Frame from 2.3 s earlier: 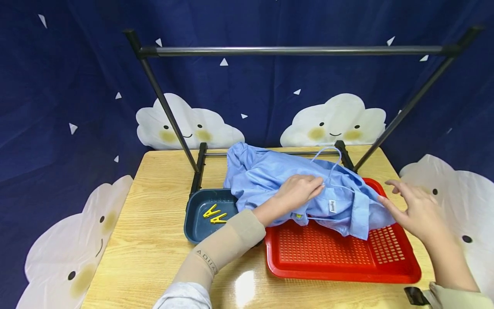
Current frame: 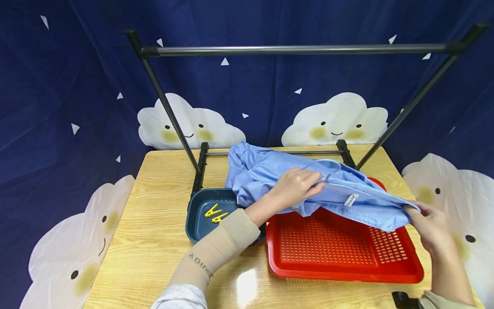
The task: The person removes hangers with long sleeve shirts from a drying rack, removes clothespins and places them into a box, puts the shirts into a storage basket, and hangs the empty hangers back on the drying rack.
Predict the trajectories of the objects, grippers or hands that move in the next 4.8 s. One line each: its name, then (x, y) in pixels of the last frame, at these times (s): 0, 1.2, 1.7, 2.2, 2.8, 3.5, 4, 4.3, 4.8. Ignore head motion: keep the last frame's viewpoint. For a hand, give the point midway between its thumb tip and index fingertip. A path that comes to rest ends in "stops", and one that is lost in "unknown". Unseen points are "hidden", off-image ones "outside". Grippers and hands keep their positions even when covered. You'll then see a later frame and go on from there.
light blue long sleeve shirt: (309, 176) (310, 182) (311, 187) (307, 188) (300, 185) stops

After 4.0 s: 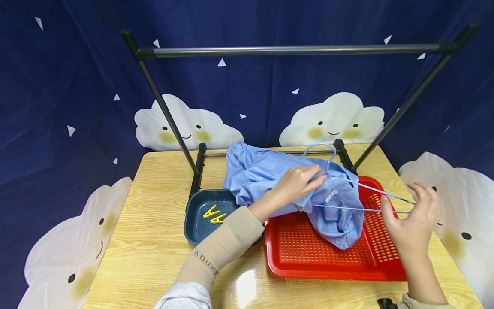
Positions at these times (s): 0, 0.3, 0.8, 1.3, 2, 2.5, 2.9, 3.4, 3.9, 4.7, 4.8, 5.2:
light blue wire hanger: (326, 183) (326, 183) (326, 184) (325, 184) (353, 180) (382, 177) (394, 175) (424, 166) (442, 161) (429, 162) (426, 162) (417, 161)
left hand: (324, 177) (324, 178) (323, 179) (323, 180) (313, 172) (295, 158) (286, 151) (294, 153) (340, 171) (356, 214) (353, 219) (339, 224)
right hand: (400, 191) (370, 185) (354, 185) (357, 186) (389, 179) (419, 177) (434, 178) (461, 176) (470, 176) (458, 175) (456, 176) (450, 175)

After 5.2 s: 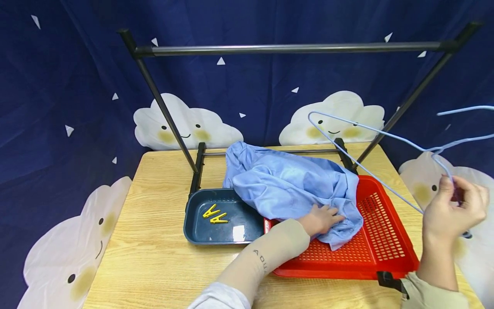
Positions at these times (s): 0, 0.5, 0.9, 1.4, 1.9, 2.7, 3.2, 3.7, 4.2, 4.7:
light blue wire hanger: (418, 160) (415, 161) (413, 160) (409, 159) (403, 150) (392, 133) (397, 111) (385, 89) (371, 91) (363, 99)
left hand: (339, 223) (336, 227) (340, 227) (344, 213) (311, 190) (203, 143) (181, 138) stops
right hand: (451, 174) (447, 173) (446, 175) (442, 173) (437, 163) (426, 143) (431, 123) (418, 99) (402, 98) (391, 105)

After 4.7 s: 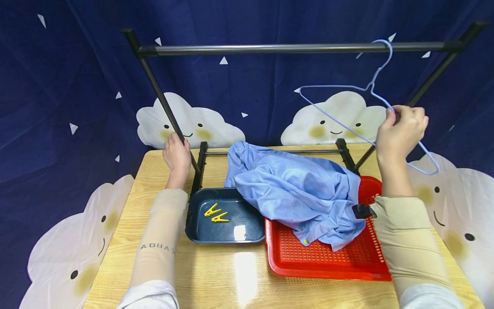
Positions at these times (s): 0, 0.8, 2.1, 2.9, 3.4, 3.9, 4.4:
left hand: (184, 138) (184, 138) (183, 137) (241, 147) (271, 166) (274, 170) (275, 173)
right hand: (394, 105) (385, 111) (386, 109) (326, 148) (318, 164) (310, 170) (310, 172)

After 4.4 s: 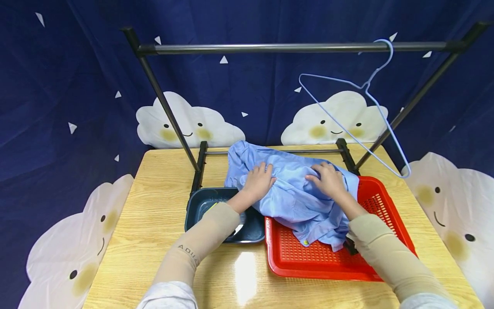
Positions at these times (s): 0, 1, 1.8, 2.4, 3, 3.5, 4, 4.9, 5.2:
light blue long sleeve shirt: (297, 192) (295, 191) (301, 175) (308, 174) (322, 197) (324, 204) (322, 207) stops
left hand: (275, 173) (275, 170) (282, 149) (295, 152) (313, 175) (315, 194) (312, 207) (306, 220) (307, 220)
right hand: (310, 172) (312, 169) (318, 156) (329, 157) (347, 178) (348, 196) (341, 212) (331, 221) (331, 221)

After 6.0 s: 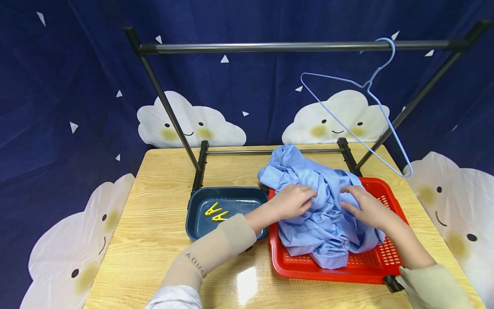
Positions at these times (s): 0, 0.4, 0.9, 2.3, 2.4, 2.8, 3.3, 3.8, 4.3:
left hand: (314, 199) (305, 174) (306, 178) (299, 173) (299, 173) (299, 173) (298, 172) (305, 170) (315, 177)
right hand: (343, 199) (343, 178) (329, 177) (326, 177) (326, 177) (329, 177) (331, 174) (342, 176) (352, 184)

